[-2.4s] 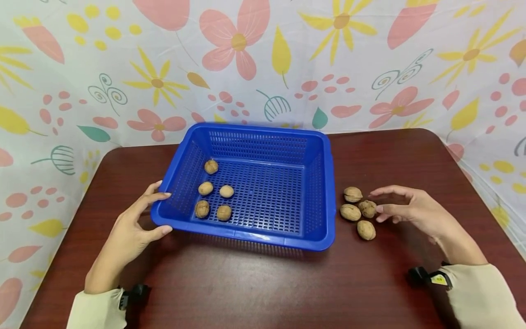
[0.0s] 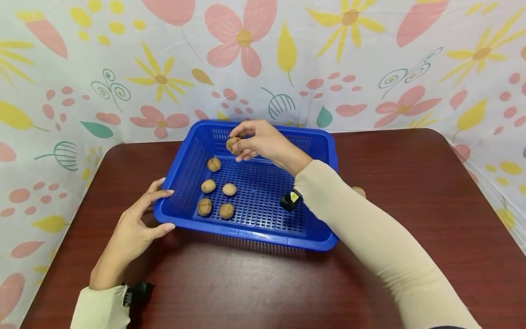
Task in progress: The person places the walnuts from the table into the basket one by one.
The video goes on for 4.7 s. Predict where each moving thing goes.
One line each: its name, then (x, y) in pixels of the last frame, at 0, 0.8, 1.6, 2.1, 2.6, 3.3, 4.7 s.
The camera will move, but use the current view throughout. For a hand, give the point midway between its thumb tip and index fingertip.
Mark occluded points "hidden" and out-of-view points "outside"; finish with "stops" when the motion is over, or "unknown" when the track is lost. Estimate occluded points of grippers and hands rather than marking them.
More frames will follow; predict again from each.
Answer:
brown walnut: (233, 144) (235, 167) stops
right hand: (239, 141) (239, 165) (237, 163) (239, 142) (299, 131) (372, 183) (366, 189)

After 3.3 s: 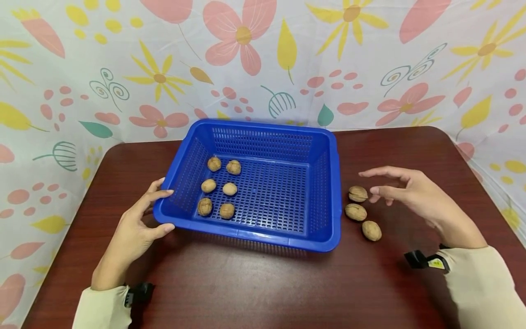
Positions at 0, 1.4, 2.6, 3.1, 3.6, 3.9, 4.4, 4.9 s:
brown walnut: (358, 194) (360, 190) (246, 167) (239, 201) (249, 209) stops
right hand: (373, 183) (368, 188) (251, 167) (242, 201) (254, 209) (254, 211) (253, 206) (286, 174)

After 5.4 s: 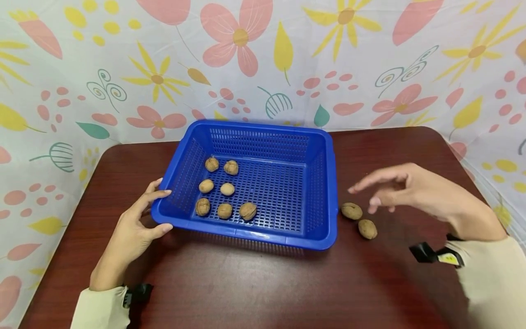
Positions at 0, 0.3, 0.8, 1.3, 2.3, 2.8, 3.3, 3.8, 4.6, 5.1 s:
light tan walnut: (367, 228) (367, 228) (367, 228) (367, 229) (315, 162) (248, 140) (238, 161) (244, 181) (249, 189) (248, 190)
right hand: (371, 195) (387, 216) (378, 224) (372, 226) (322, 158) (256, 136) (244, 158) (250, 180) (255, 188) (252, 172)

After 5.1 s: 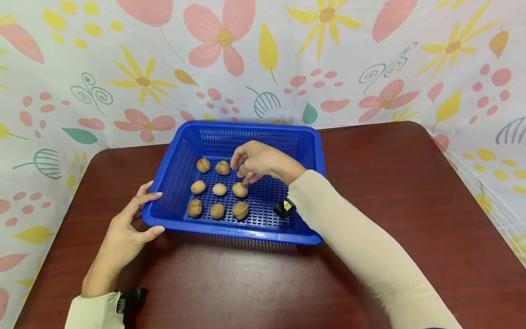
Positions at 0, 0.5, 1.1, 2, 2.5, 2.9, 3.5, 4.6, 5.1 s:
light tan walnut: (341, 204) (341, 204) (341, 204) (343, 201) (348, 158) (288, 123) (238, 130) (245, 164) (243, 168)
right hand: (243, 172) (293, 157) (355, 197) (347, 199) (354, 155) (295, 120) (246, 125) (252, 160) (253, 163)

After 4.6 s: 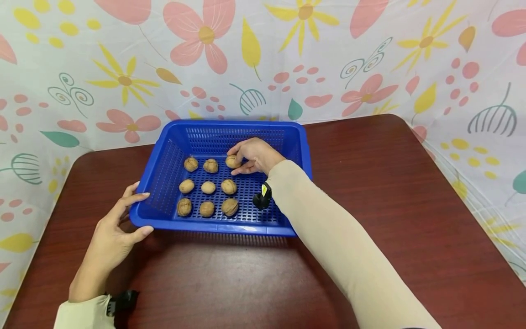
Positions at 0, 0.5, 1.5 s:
right hand: (239, 157) (241, 160) (242, 142)

